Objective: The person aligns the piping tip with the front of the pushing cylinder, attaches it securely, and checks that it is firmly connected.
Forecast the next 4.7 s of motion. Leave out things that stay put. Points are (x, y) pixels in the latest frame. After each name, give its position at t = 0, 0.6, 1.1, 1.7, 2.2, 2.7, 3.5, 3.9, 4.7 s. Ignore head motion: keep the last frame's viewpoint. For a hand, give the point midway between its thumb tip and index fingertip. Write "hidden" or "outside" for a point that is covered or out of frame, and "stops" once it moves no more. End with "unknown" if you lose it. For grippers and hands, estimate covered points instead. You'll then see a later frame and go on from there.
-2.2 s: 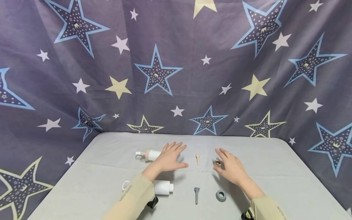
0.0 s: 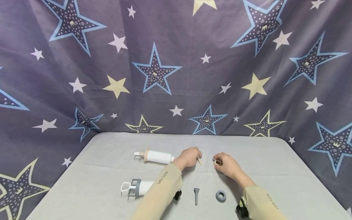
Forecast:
beige piping tip: (199, 160) (198, 162) (197, 162) (197, 162) (197, 159) (194, 156) (196, 153) (197, 153) (200, 154)
beige screw ring: (217, 161) (218, 162) (217, 162) (218, 163) (217, 162) (218, 161) (214, 158) (212, 157) (209, 156)
right hand: (210, 161) (211, 162) (210, 162) (211, 161) (211, 161) (212, 160) (209, 157) (207, 156) (204, 153)

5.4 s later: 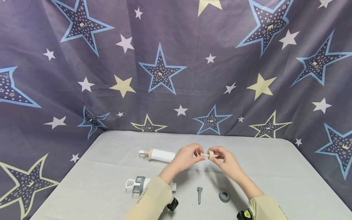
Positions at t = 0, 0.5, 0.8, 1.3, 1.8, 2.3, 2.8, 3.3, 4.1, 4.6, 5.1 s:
beige piping tip: (206, 155) (208, 155) (209, 155) (212, 155) (213, 156) (213, 156) (212, 156) (212, 158) (209, 159) stops
beige screw ring: (211, 155) (209, 155) (209, 154) (209, 154) (208, 154) (208, 154) (208, 154) (208, 157) (205, 157) stops
left hand: (200, 155) (200, 153) (201, 154) (202, 155) (202, 155) (202, 155) (197, 154) (184, 151) (170, 156) stops
right hand: (206, 153) (204, 153) (204, 152) (204, 152) (203, 152) (203, 153) (203, 153) (203, 155) (200, 156) stops

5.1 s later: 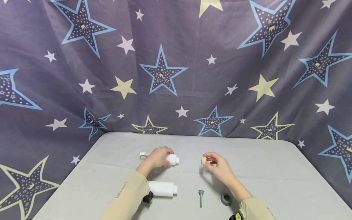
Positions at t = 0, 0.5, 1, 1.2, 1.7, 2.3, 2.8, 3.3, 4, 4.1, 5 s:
white piping cylinder with beige cap: (162, 158) (161, 159) (162, 158) (163, 157) (165, 157) (170, 157) (173, 155) (175, 156) (177, 157) stops
left hand: (169, 159) (169, 160) (170, 157) (171, 156) (174, 156) (179, 157) (182, 154) (184, 155) (187, 157) stops

